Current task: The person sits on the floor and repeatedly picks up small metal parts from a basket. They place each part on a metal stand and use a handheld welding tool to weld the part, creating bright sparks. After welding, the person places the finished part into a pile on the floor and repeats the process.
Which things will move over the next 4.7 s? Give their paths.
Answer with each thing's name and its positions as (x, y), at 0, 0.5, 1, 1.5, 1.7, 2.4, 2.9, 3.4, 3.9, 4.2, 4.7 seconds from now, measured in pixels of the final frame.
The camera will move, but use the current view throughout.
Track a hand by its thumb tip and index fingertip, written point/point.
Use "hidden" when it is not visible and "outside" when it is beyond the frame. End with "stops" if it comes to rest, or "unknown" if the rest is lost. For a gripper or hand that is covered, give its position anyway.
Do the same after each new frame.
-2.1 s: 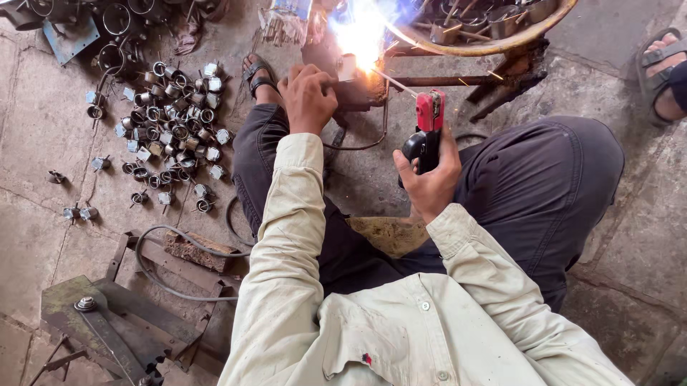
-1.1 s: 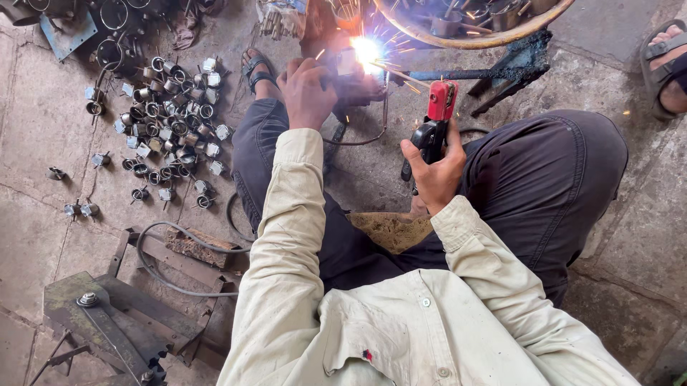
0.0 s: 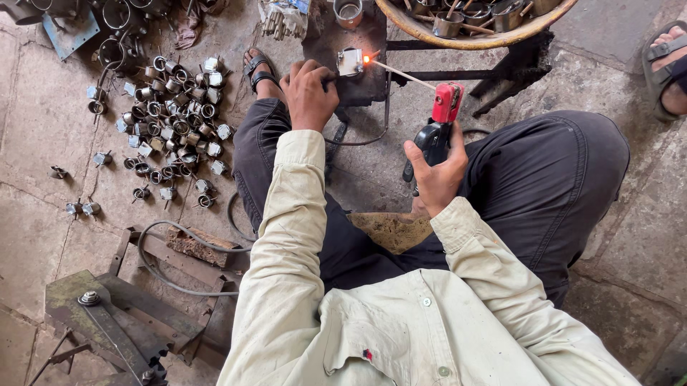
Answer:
red and black welding electrode holder with rod: (439, 124) (435, 124) (453, 124) (454, 128) (463, 131) (622, 140) (636, 132) (615, 131) (527, 125) (459, 128) (451, 127)
small metal cup with plate and pins: (350, 62) (349, 61) (352, 62) (362, 72) (332, 77) (185, 130) hidden hidden hidden hidden hidden
small metal cup with plate and pins: hidden hidden hidden hidden hidden hidden hidden outside (357, 60) (348, 70) (358, 67)
left hand: (329, 84)/(333, 78) (331, 83)/(333, 84) (331, 83)/(334, 78) (341, 89)/(342, 78) (304, 79)/(306, 69) (377, 68)/(383, 39) (517, 16)/outside outside (338, 67)/(336, 65) (332, 81)/(333, 75) (315, 69)/(315, 58)
right hand: (407, 144)/(432, 122) (405, 144)/(427, 126) (420, 139)/(447, 120) (420, 143)/(466, 119) (427, 146)/(471, 123) (607, 145)/(636, 125) (580, 132)/(640, 123) (564, 133)/(626, 119) (478, 146)/(535, 112) (419, 150)/(467, 115) (411, 149)/(466, 113)

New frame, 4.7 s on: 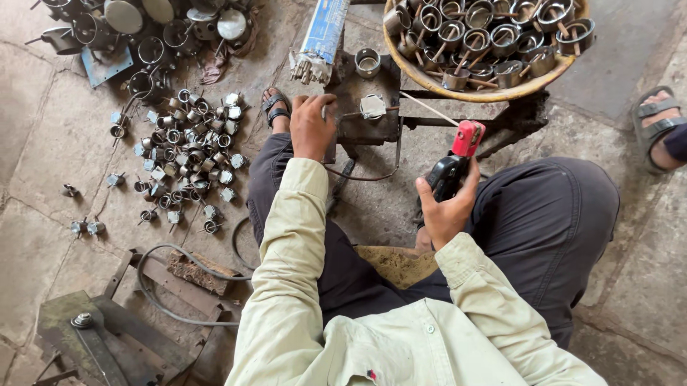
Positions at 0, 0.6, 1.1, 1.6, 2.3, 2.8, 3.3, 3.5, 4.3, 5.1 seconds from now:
red and black welding electrode holder with rod: (455, 163) (439, 162) (436, 162) (434, 163) (435, 159) (436, 157) (436, 158) (437, 158) (459, 154) (464, 159)
small metal cup with plate and pins: (372, 107) (372, 101) (370, 100) (372, 100) (371, 98) (372, 98) (374, 98) (375, 98) (377, 98) (325, 88)
left hand: (334, 107)/(334, 98) (346, 115)/(351, 107) (346, 116)/(351, 109) (346, 117)/(352, 110) (345, 115)/(351, 109) (348, 113)/(352, 111) (346, 113)/(351, 112) (346, 113)/(352, 111) (349, 115)/(354, 107) (310, 107)/(314, 103)
right hand: (418, 181)/(468, 152) (410, 184)/(456, 152) (406, 185)/(450, 150) (404, 185)/(447, 150) (405, 182)/(446, 150) (405, 181)/(446, 147) (405, 181)/(448, 148) (405, 180)/(447, 149) (422, 172)/(466, 148) (427, 176)/(472, 154)

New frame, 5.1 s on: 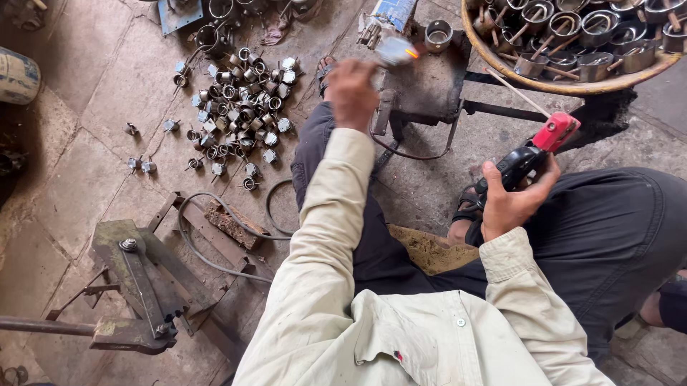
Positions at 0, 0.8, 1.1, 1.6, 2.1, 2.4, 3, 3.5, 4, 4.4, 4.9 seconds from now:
red and black welding electrode holder with rod: (532, 152) outside outside outside (657, 170) (599, 167) (537, 153) (518, 153) (512, 155) stops
small metal cup with plate and pins: (395, 51) (282, 123) hidden hidden hidden hidden hidden hidden hidden hidden hidden
small metal cup with plate and pins: hidden hidden hidden (670, 12) (562, 25) (447, 94) (456, 85) (445, 84) stops
left hand: (369, 73)/(375, 69) (519, 84)/(535, 56) (636, 51)/outside (664, 19)/(677, 14) (542, 32)/(544, 21) (431, 94)/(430, 87) (405, 82)/(409, 71) (420, 94)/(421, 90) (419, 93)/(424, 90) (415, 94)/(423, 90) (413, 95)/(423, 89)
right hand: (486, 165)/(543, 149) (610, 171)/outside (626, 164)/outside (623, 160)/outside (587, 169)/(683, 171) (533, 173)/(620, 156) (490, 172)/(556, 143) (479, 174)/(541, 145) (472, 176)/(530, 146) stops

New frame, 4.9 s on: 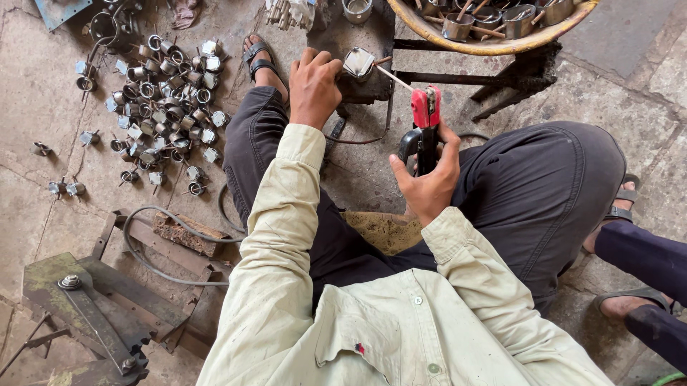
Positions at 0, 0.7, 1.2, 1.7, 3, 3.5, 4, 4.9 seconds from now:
red and black welding electrode holder with rod: (425, 131) (430, 126) (441, 120) (432, 125) (429, 120) (439, 117) (442, 120) (437, 119)
right hand: (393, 157)/(437, 121) (398, 151)/(441, 120) (410, 147)/(450, 116) (401, 151)/(444, 120) (397, 147)/(440, 113) (408, 141)/(446, 115) (409, 143)/(452, 118) (404, 143)/(444, 115)

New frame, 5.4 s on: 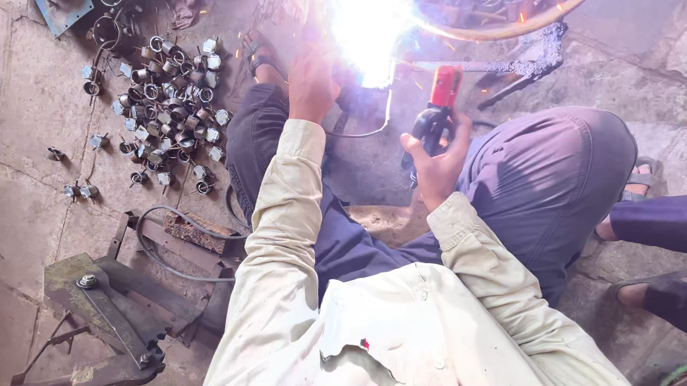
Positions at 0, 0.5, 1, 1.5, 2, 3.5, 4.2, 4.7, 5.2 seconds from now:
red and black welding electrode holder with rod: (438, 110) (457, 116) (452, 118) (533, 123) (632, 132) (446, 121) (421, 119) (415, 116) (413, 116)
small metal cup with plate and pins: (354, 51) (360, 52) (265, 39) (170, 108) (70, 179) stops
small metal cup with plate and pins: hidden hidden hidden hidden outside (343, 66) (352, 59) (349, 57) (346, 57)
left hand: (328, 71)/(333, 68) (339, 72)/(340, 64) (247, 78)/(245, 61) (267, 48)/(235, 27) (560, 0)/outside (325, 78)/(325, 70) (330, 74)/(333, 65) stops
right hand: (406, 138)/(446, 109) (421, 137)/(468, 112) (421, 139)/(463, 110) (480, 136)/(553, 120) (569, 128)/(646, 135) (405, 145)/(462, 113) (391, 145)/(438, 110) (384, 143)/(430, 108) (383, 143)/(426, 108)

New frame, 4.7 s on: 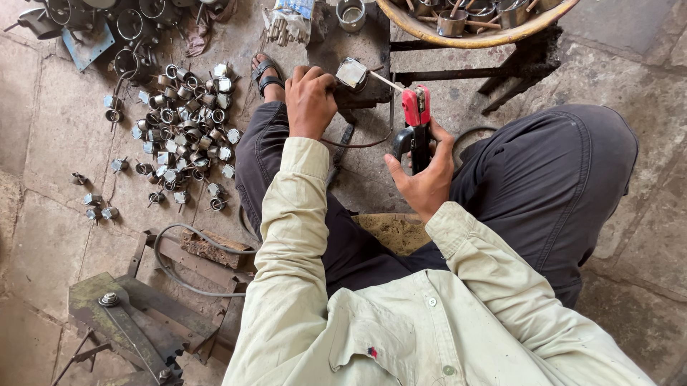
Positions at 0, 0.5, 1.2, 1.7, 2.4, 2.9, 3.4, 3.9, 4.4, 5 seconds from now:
red and black welding electrode holder with rod: (416, 129) (415, 128) (416, 125) (421, 122) (424, 122) (423, 124) (421, 124) (434, 122) (425, 123) (431, 117)
right hand: (387, 156)/(430, 120) (386, 156)/(427, 120) (387, 153)/(427, 119) (394, 149)/(428, 122) (396, 148)/(430, 125) (394, 149)/(429, 123) (394, 149)/(428, 126) (401, 146)/(439, 123) (395, 148)/(430, 124) (401, 144)/(435, 120)

